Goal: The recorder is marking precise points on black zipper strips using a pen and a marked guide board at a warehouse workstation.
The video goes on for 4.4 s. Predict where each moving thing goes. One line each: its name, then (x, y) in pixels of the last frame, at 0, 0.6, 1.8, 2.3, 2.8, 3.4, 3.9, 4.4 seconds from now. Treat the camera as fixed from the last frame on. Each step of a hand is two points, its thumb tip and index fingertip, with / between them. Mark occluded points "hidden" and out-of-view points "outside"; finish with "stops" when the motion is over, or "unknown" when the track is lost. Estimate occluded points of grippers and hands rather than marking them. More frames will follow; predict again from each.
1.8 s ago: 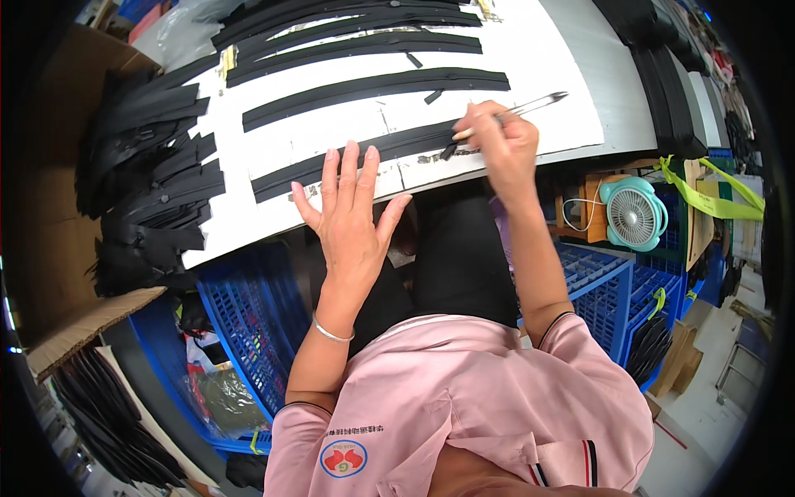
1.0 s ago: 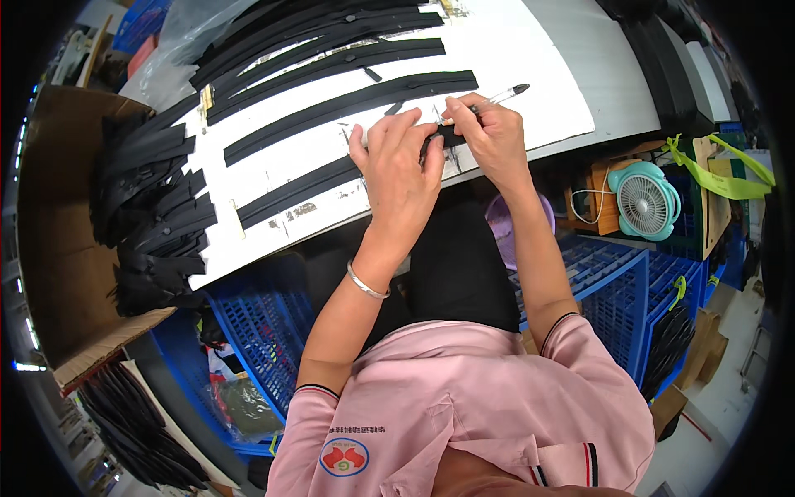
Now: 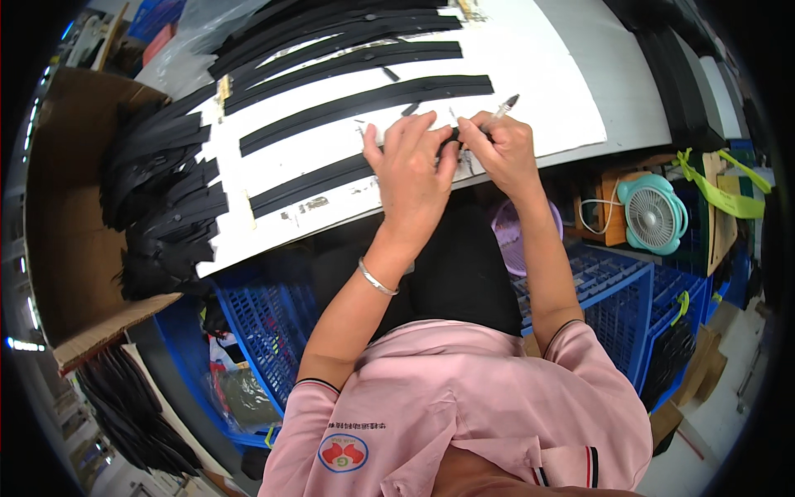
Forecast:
marking pen: (489, 122) (528, 120) (466, 188) (515, 188) (512, 184) (334, 152) (329, 158) (329, 163)
black zipper strip: (370, 164) (355, 108) (340, 94) stops
black zipper strip: hidden hidden (316, 171) (374, 158) (380, 156) (376, 161) hidden hidden
black zipper strip: (363, 102) (352, 70) stops
left hand: (453, 149)/(446, 135) (414, 96)/(420, 70) (417, 173)/(398, 139) (374, 205)/(331, 166) (340, 213)/(290, 184) (344, 214)/(291, 182) unknown
right hand: (460, 124)/(466, 135) (491, 113)/(483, 130) (451, 149)/(443, 122) (492, 160)/(507, 124) (498, 149)/(505, 122) (302, 167)/(305, 163) (300, 171)/(307, 168) (303, 182)/(313, 186)

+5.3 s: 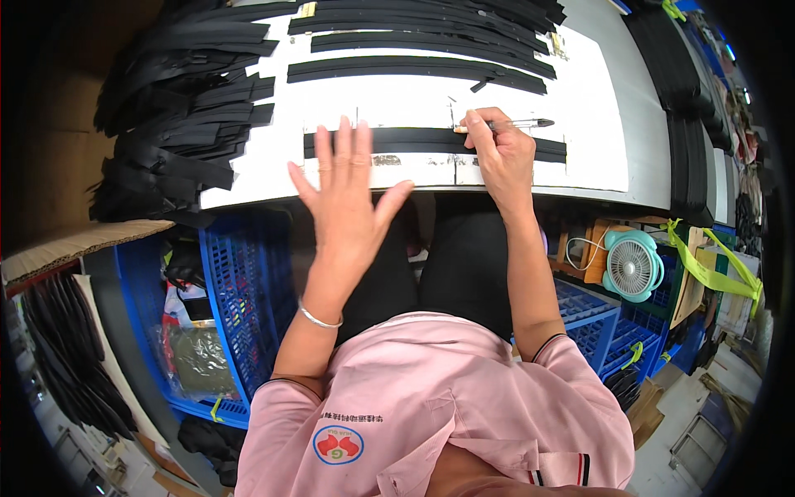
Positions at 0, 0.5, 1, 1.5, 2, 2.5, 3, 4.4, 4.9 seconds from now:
marking pen: (504, 125) (496, 126) (492, 130) (575, 142) (558, 137) (554, 137) (539, 135) (577, 148) (578, 148)
black zipper strip: (435, 140) (437, 141) (438, 140) (441, 141) (444, 143) (441, 140) (438, 138) (445, 62) (445, 62)
left hand: (410, 186)/(367, 126) (454, 195)/(440, 139) (452, 195)/(436, 140) (445, 196)/(431, 143) (509, 162)/(510, 142) (509, 155)/(508, 145) (505, 154)/(508, 141) (180, 129)/(157, 139) (221, 103)/(190, 113)
right hand: (471, 115)/(463, 121) (464, 116)/(461, 122) (460, 128)/(459, 141) (540, 126)/(527, 131) (537, 126)/(527, 131) (532, 126)/(525, 136) (526, 132)/(521, 142) (554, 131)/(544, 136) (554, 130)/(544, 135)

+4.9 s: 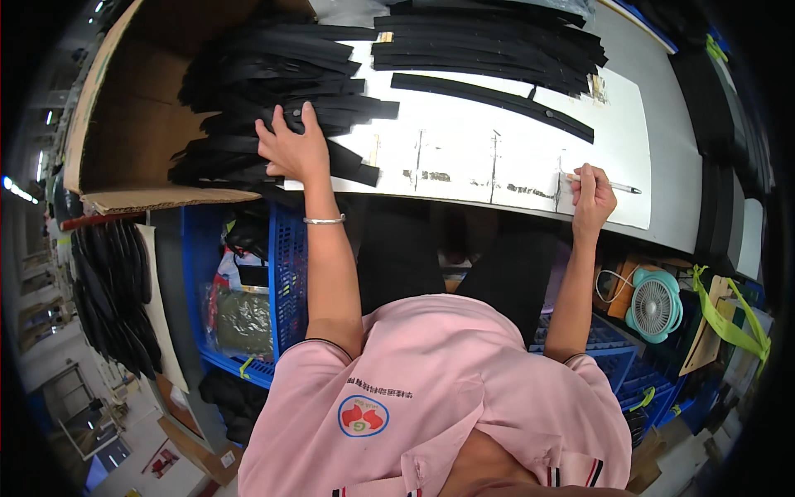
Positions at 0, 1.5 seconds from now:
marking pen: (605, 184) (456, 169)
black zipper strip: (283, 159) (344, 147)
left hand: (308, 106)/(279, 109) (373, 139)/(367, 123)
right hand: (585, 165)/(576, 169) (439, 148)/(438, 134)

